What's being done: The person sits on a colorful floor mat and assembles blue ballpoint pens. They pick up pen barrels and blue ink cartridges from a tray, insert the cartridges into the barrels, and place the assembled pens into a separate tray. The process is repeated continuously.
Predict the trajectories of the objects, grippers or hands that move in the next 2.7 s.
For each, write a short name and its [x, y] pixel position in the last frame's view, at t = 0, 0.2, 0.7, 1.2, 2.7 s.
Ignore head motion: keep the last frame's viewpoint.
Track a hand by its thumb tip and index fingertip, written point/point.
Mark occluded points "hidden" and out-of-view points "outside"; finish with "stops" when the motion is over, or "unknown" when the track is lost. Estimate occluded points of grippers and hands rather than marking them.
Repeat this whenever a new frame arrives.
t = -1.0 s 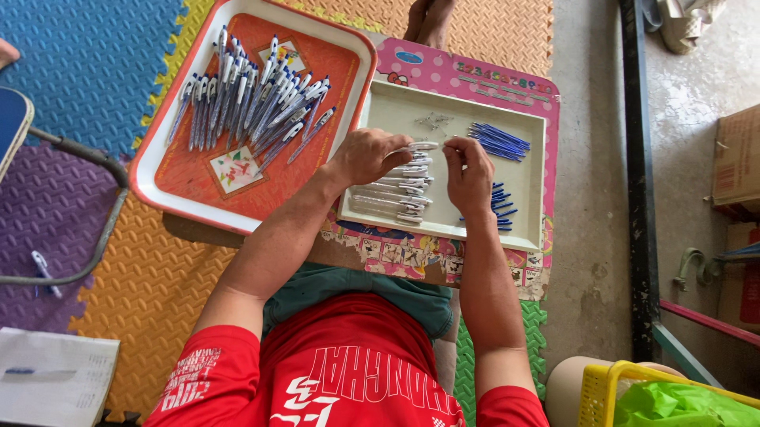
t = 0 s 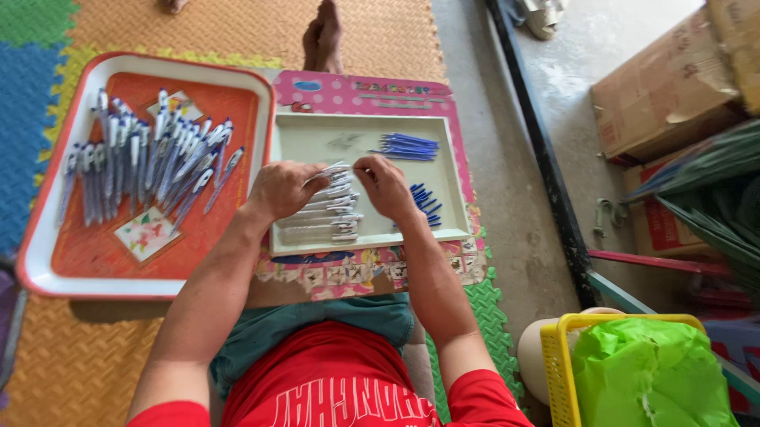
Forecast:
blue ink cartridge: hidden hidden hidden [403, 159] [379, 158]
left hand: [330, 181]/[330, 169] [330, 183]/[329, 173] [323, 174]/[332, 170] [319, 169]/[333, 166] [330, 187]/[340, 182]
right hand: [356, 170]/[356, 164] [354, 171]/[353, 167] [387, 151]/[386, 148] [402, 162]/[403, 159] [402, 152]/[383, 154]

